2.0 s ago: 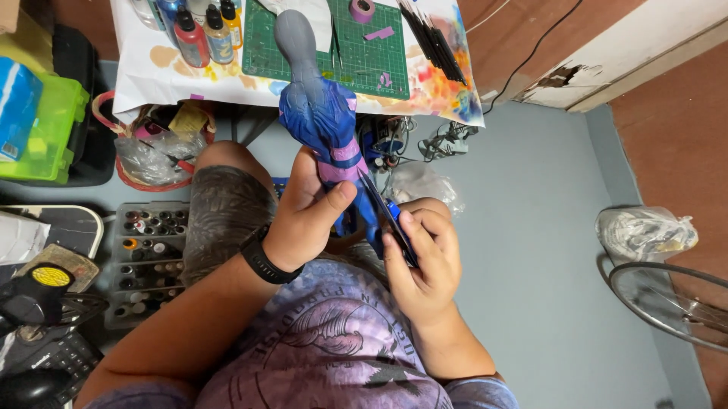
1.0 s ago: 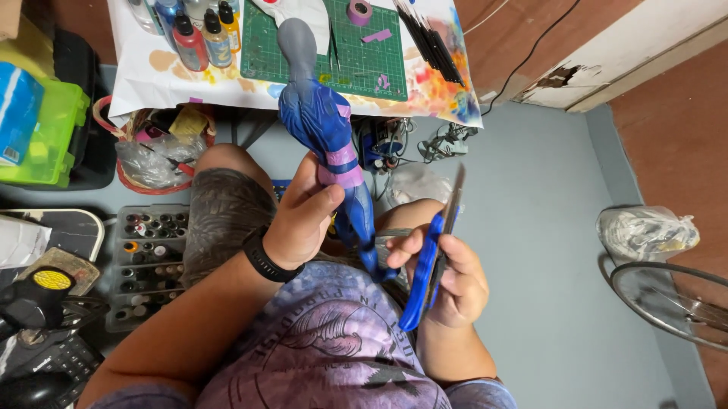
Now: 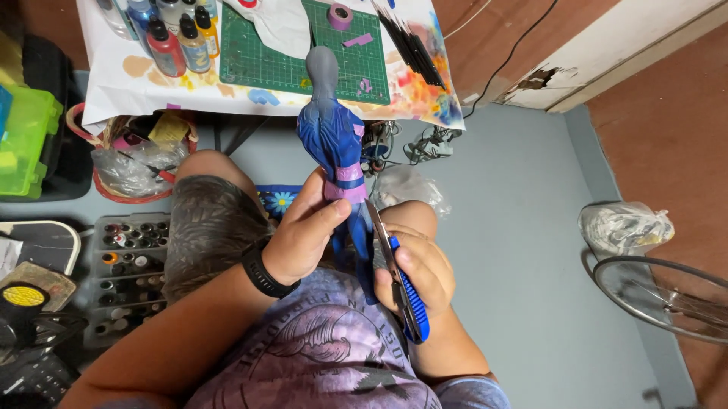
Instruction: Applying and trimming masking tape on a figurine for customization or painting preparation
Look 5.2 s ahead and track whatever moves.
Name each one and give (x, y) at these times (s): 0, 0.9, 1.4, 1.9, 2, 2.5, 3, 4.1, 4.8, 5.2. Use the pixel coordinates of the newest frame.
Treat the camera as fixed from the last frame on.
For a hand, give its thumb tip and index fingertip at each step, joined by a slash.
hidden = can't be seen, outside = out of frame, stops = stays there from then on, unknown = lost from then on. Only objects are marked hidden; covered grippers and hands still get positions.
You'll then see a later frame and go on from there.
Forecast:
blue utility knife: (400, 278) (388, 266) (385, 266) (385, 267) stops
left hand: (345, 202)/(347, 158) (348, 198)/(356, 164) (344, 199)/(354, 168) (347, 201)/(357, 169) (348, 200)/(359, 169) (345, 200)/(356, 169) (347, 199)/(358, 166) (349, 199)/(360, 168) stops
right hand: (372, 274)/(394, 250) (366, 261)/(380, 242) (364, 259)/(373, 242) (365, 260)/(374, 245) (367, 260)/(376, 245) (367, 262)/(376, 245) (369, 265)/(381, 245) stops

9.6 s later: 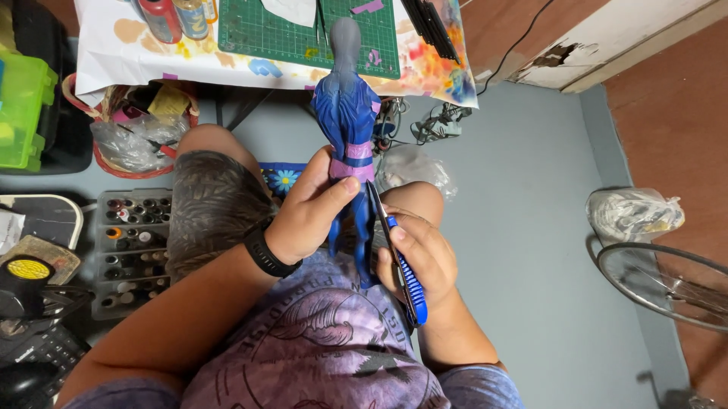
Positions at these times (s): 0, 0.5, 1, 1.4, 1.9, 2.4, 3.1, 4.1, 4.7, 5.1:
blue figurine with gray head and purple tape: (355, 161) (353, 161) (346, 160) (345, 169) (350, 176) (357, 180) (357, 177) (355, 170) stops
blue utility knife: (400, 258) (401, 260) (430, 259) (409, 266) (417, 258) (401, 267) (397, 261) (390, 253) (392, 257) (395, 257)
left hand: (350, 178)/(362, 152) (348, 179)/(357, 151) (337, 179)/(353, 152) (330, 184)/(371, 148) (337, 176)/(365, 148) (341, 178)/(377, 147) (341, 177)/(372, 147) (338, 169)/(370, 143) (339, 171)/(371, 144) (339, 175)/(363, 140)
right hand: (383, 254)/(391, 231) (381, 255)/(392, 232) (411, 258)/(436, 229) (386, 258)/(409, 227) (388, 254)/(413, 222) (378, 262)/(401, 236) (374, 259)/(394, 233) (369, 251)/(388, 223) stops

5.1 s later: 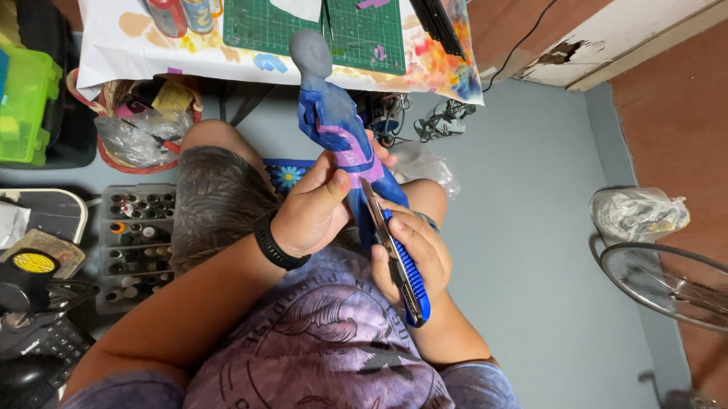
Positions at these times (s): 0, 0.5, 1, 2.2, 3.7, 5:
blue utility knife: (399, 254) (404, 262) (401, 260) (400, 250) (403, 256) (416, 242)
left hand: (344, 171)/(368, 136) (340, 177)/(373, 139) (343, 177)/(373, 138) (342, 166)/(356, 128) (344, 168)/(355, 127) (342, 164)/(370, 142)
right hand: (374, 250)/(391, 221) (380, 261)/(398, 231) (378, 260)/(396, 229) (379, 245)/(393, 216) (382, 251)/(395, 222) (397, 236)/(417, 208)

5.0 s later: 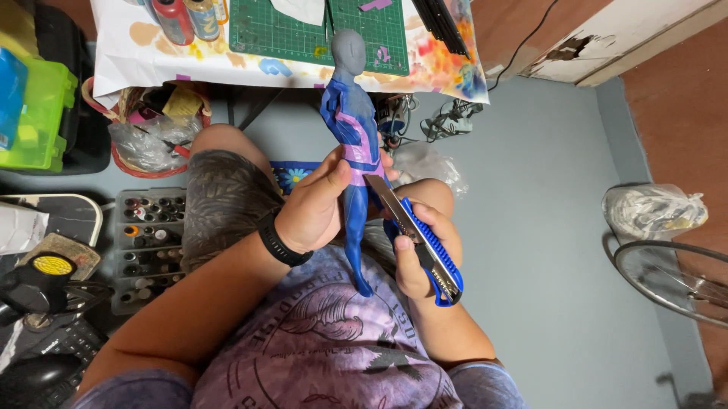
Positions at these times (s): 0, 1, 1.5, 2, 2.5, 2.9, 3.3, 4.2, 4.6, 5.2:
blue figurine with gray head and purple tape: (363, 165) (364, 165) (381, 186) (380, 242) (375, 241) (374, 241) (372, 242) (369, 245) stops
blue utility knife: (421, 242) (431, 245) (501, 264) (464, 302) (451, 301) (442, 301) (439, 301) (446, 303) stops
left hand: (345, 165)/(374, 143) (345, 163)/(378, 153) (371, 181)/(390, 200) (370, 230)/(379, 260) (366, 231)/(369, 267) (364, 233)/(369, 263) (362, 232)/(366, 264) (359, 235)/(363, 262) (352, 230)/(355, 259) (356, 254)/(358, 288)
right hand: (401, 236)/(421, 208) (410, 242)/(425, 210) (463, 268)/(469, 240) (439, 296)/(440, 295) (422, 291)/(424, 290) (415, 290)/(415, 286) (412, 290)/(413, 287) (421, 301)/(406, 291) stops

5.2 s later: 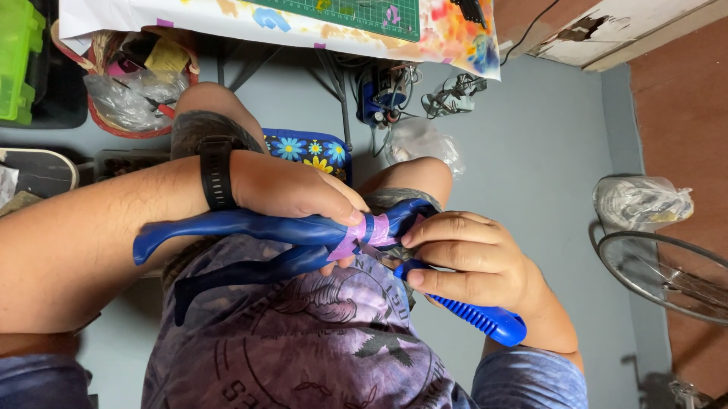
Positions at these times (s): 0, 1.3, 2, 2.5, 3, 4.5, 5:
blue figurine with gray head and purple tape: (367, 229) (361, 233) (312, 165) (308, 69) (301, 67) (347, 82) (364, 122)
blue utility knife: (449, 295) (447, 298) (465, 107) outside outside outside outside
black tweezers: outside outside outside outside outside (472, 33) (463, 155)
left hand: (356, 238)/(356, 272) (348, 232)/(343, 268) (303, 159)/(328, 176) (290, 59)/(323, 56) (284, 79)/(306, 61) (360, 130)/(336, 34) (380, 177)/(362, 82)
right hand: (423, 292)/(408, 280) (423, 296)/(397, 281) (440, 90)/(451, 59) outside outside (423, 79)/(439, 28) (469, 162)/(434, 163)

